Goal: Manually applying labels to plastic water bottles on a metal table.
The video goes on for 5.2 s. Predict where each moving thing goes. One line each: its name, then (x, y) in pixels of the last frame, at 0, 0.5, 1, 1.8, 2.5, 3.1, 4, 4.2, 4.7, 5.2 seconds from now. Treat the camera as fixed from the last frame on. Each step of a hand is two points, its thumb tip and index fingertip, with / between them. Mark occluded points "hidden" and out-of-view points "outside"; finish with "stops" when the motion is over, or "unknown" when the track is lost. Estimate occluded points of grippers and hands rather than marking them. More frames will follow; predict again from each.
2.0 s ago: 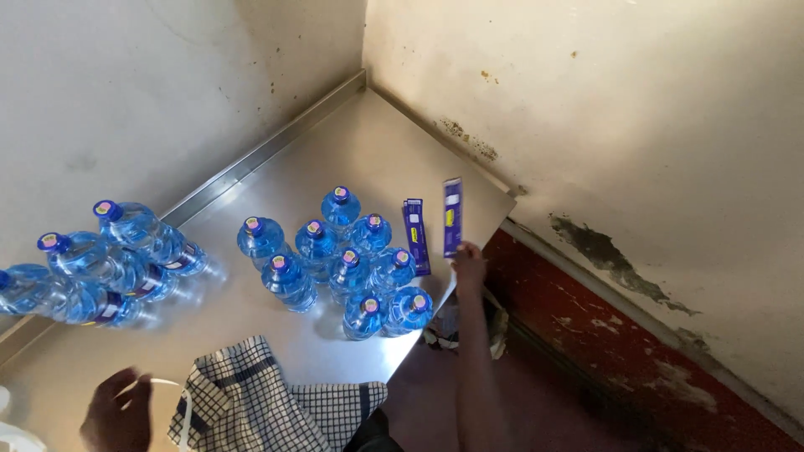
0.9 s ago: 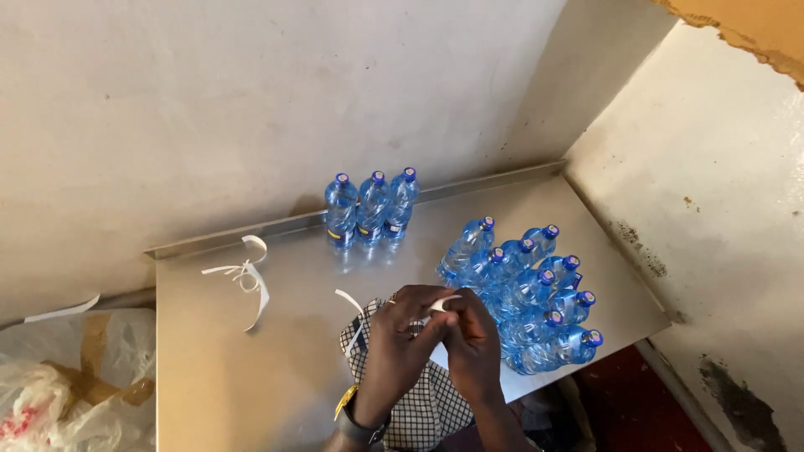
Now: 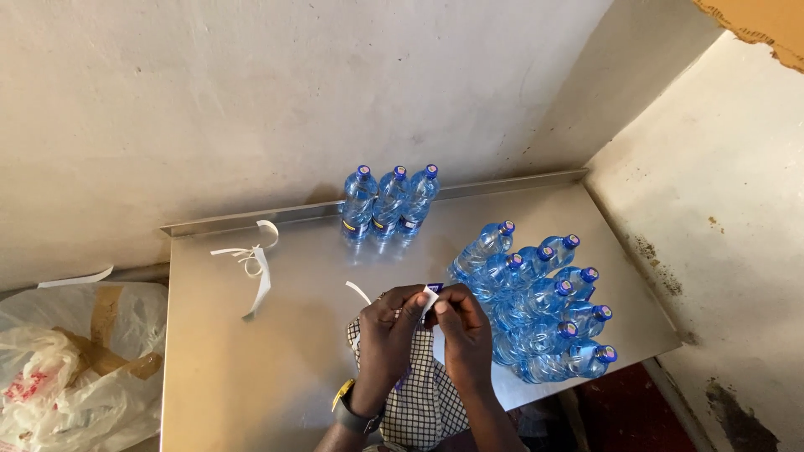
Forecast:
blue plastic water bottle: (492, 281) (492, 281) (492, 281) (492, 281) (492, 281) (492, 281) (492, 281) (492, 281) (458, 296) (387, 342)
purple bottle label: (427, 310) (422, 336) (419, 330) (444, 311) (386, 314) (384, 298) (484, 357) (474, 364) (481, 392) (385, 364)
wide white backing strip: hidden hidden hidden (289, 233) (265, 230) stops
thin white backing strip: hidden hidden hidden hidden (406, 308) (277, 266) stops
left hand: (426, 296)/(432, 294) (429, 307)/(433, 292) (415, 301)/(414, 303) (298, 273)/(289, 273) (373, 301)/(376, 301) (389, 322)/(380, 302) (445, 305)/(455, 300) (456, 290)/(443, 262) (461, 311)/(453, 297) (390, 345)/(370, 349)
right hand: (439, 305)/(435, 309) (426, 303)/(420, 308) (421, 307)/(416, 306) (478, 297)/(476, 290) (419, 305)/(420, 306) (403, 323)/(397, 312) (506, 388)/(502, 391) (517, 397)/(513, 402) (535, 415)/(527, 411) (431, 356)/(428, 356)

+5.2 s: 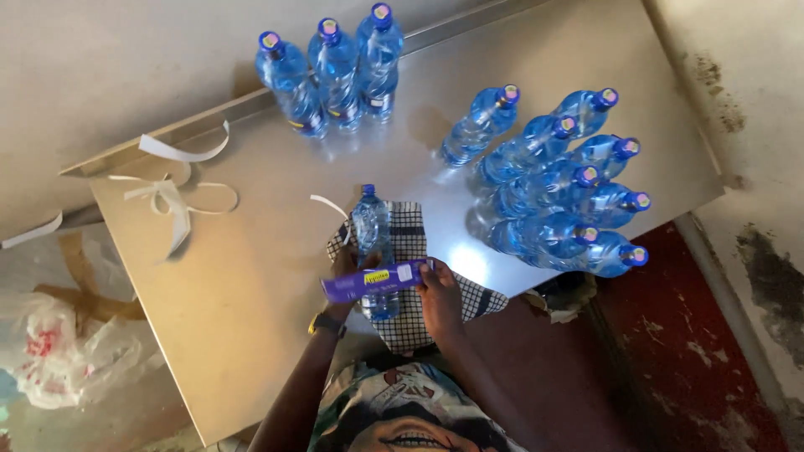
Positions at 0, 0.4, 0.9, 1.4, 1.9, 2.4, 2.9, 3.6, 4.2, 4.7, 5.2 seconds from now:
blue plastic water bottle: (374, 254) (376, 250) (376, 250) (370, 255) (363, 260) (383, 262) (409, 224) (303, 201) (247, 107) (256, 109) (256, 109)
purple bottle label: (374, 279) (375, 296) (373, 296) (367, 298) (363, 295) (386, 286) (399, 275) (330, 198) (276, 139) stops
purple bottle label: hidden hidden hidden hidden hidden hidden hidden hidden hidden (609, 171) (613, 279)
left hand: (379, 253)/(360, 258) (366, 285)/(363, 281) (365, 278)/(361, 282) (355, 282)/(357, 291) (344, 285)/(356, 291) (369, 273)/(357, 277) (417, 296)/(364, 253) (333, 204)/(298, 191) (273, 126)/(229, 99) (270, 202)/(244, 205) (379, 193)/(396, 181)
right hand: (424, 263)/(421, 262) (413, 284)/(411, 287) (413, 278)/(410, 284) (392, 277)/(390, 280) (371, 310)/(364, 262) (392, 273)/(386, 227) (432, 208)/(394, 202) (318, 243)/(333, 182) (601, 292)/(602, 291) (592, 196)/(593, 201) (638, 263)/(610, 253)

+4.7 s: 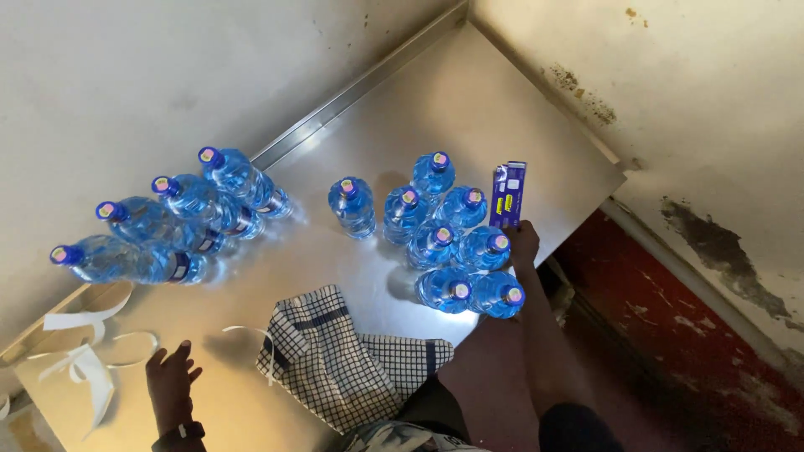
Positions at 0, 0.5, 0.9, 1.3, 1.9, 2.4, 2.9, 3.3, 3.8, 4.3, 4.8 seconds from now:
blue plastic water bottle: (442, 290) (442, 290) (442, 290) (442, 290) (442, 290) (442, 290) (442, 290) (442, 290) (442, 290) (421, 301) (304, 356)
purple bottle label: (511, 196) (508, 326) (338, 386) (290, 436) (400, 334) (312, 394) (228, 385) outside (374, 341) (411, 410) (308, 389)
wide white backing strip: hidden hidden hidden hidden (176, 336) outside stops
thin white backing strip: hidden hidden hidden hidden hidden hidden (240, 432) outside hidden hidden hidden
left hand: (185, 342)/(164, 350) (250, 323)/(265, 305) (312, 375)/(314, 344) outside/(283, 420) (58, 409)/(56, 419) (238, 368)/(253, 330) (178, 403)/(198, 393) outside (393, 376)/(384, 339) (439, 311)/(414, 273) (315, 352)/(303, 353)
right hand: (504, 223)/(510, 226) (522, 306)/(499, 300) (380, 397)/(373, 369) (302, 433)/(302, 427) (460, 314)/(472, 324) (325, 364)/(326, 370) (311, 358)/(309, 361) (247, 374)/(256, 336) (422, 362)/(427, 360) (462, 405)/(465, 404) (355, 361)/(356, 359)

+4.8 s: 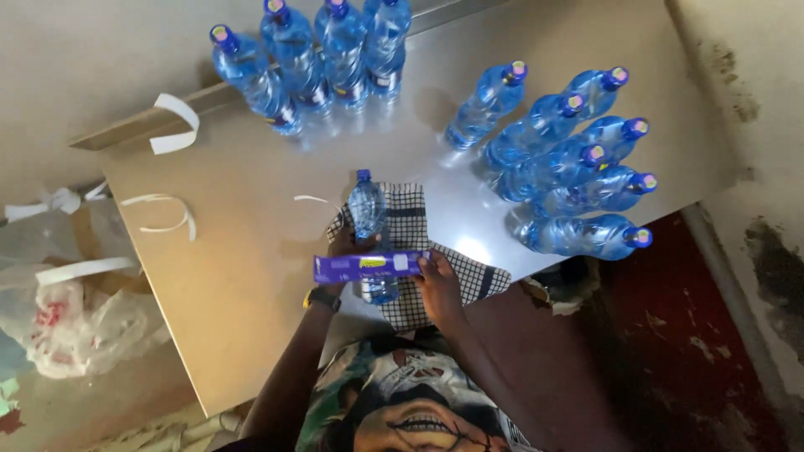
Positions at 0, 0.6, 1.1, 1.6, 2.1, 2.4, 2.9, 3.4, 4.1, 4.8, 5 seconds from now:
blue plastic water bottle: (372, 236) (376, 236) (376, 236) (372, 241) (359, 244) (360, 238) (366, 224) (356, 215) (275, 146) (284, 126) (284, 126)
purple bottle label: (369, 265) (373, 286) (378, 286) (376, 284) (364, 283) (365, 272) (380, 266) (373, 273) (336, 210) (301, 149) (301, 149)
purple bottle label: hidden hidden hidden hidden hidden hidden hidden hidden hidden (612, 149) (641, 165)
left hand: (385, 235)/(366, 235) (361, 277)/(359, 277) (368, 267)/(365, 275) (358, 270)/(360, 275) (346, 277)/(357, 284) (342, 264)/(349, 271) (335, 257)/(338, 255) (357, 282)/(366, 240) (298, 157)/(259, 137) (295, 192)/(262, 195) (295, 199)/(265, 197)
right hand: (421, 255)/(420, 256) (411, 266)/(413, 271) (415, 266)/(417, 269) (397, 264)/(397, 268) (374, 297)/(367, 274) (334, 216)/(360, 211) (395, 194)/(340, 195) (362, 224)/(353, 185) (460, 276)/(456, 256) (609, 198)/(598, 193) (614, 195)/(598, 200)

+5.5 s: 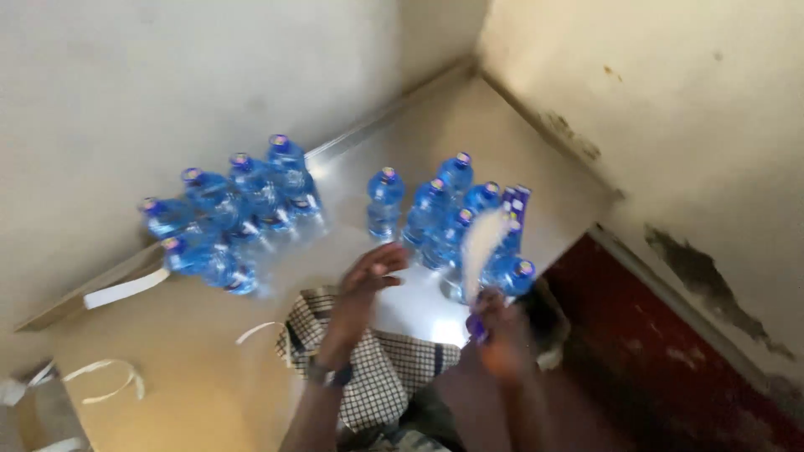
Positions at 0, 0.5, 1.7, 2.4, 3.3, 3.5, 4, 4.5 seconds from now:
blue plastic water bottle: (384, 203) (384, 203) (384, 203) (384, 203) (384, 203) (393, 198) (345, 301) (342, 318)
purple bottle label: (480, 264) (345, 335) (373, 327) (273, 351) (402, 291) (408, 337) (372, 340) (337, 370)
wide white backing strip: hidden hidden (176, 327) (218, 384) stops
thin white backing strip: hidden hidden hidden (313, 331) (236, 418) stops
left hand: (385, 269)/(392, 244) (342, 329)/(334, 284) (131, 356)/(74, 378) (224, 367)/(230, 345) (388, 283)/(365, 243) (405, 221)/(369, 182) (353, 286)/(344, 283) (328, 354)/(331, 341)
right hand: (486, 312)/(472, 306) (365, 328)/(364, 329) (400, 301)/(400, 297) (323, 323)/(326, 325) (423, 325)/(432, 322) (446, 335)/(443, 345) (426, 326)/(427, 319) (382, 350)/(384, 352)

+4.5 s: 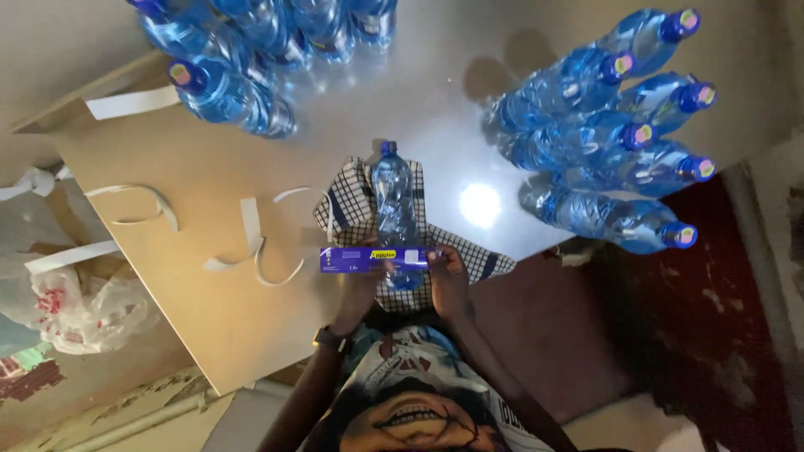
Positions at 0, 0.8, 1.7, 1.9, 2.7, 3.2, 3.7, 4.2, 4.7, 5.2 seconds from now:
blue plastic water bottle: (396, 215) (391, 210) (360, 221) (353, 219) (374, 182) (354, 161) (302, 66) (280, 64) stops
purple bottle label: (377, 259) (388, 255) (359, 254) (355, 252) (361, 243) (342, 216) (327, 153) (313, 91) stops
left hand: (373, 251)/(376, 232) (379, 237)/(375, 249) (348, 234)/(359, 238) (337, 229)/(348, 234) (387, 270)/(326, 230) (308, 209)/(332, 197) (327, 198)/(312, 188) (298, 140)/(249, 120) (331, 201)/(310, 188) (333, 215)/(315, 194)
right hand: (429, 251)/(430, 254) (430, 242)/(433, 244) (368, 269)/(363, 223) (362, 243)/(357, 217) (378, 183)/(374, 161) (348, 168)/(361, 128) (286, 96)/(308, 28) (501, 244)/(505, 247) (618, 179)/(608, 185) (625, 163)/(617, 167)

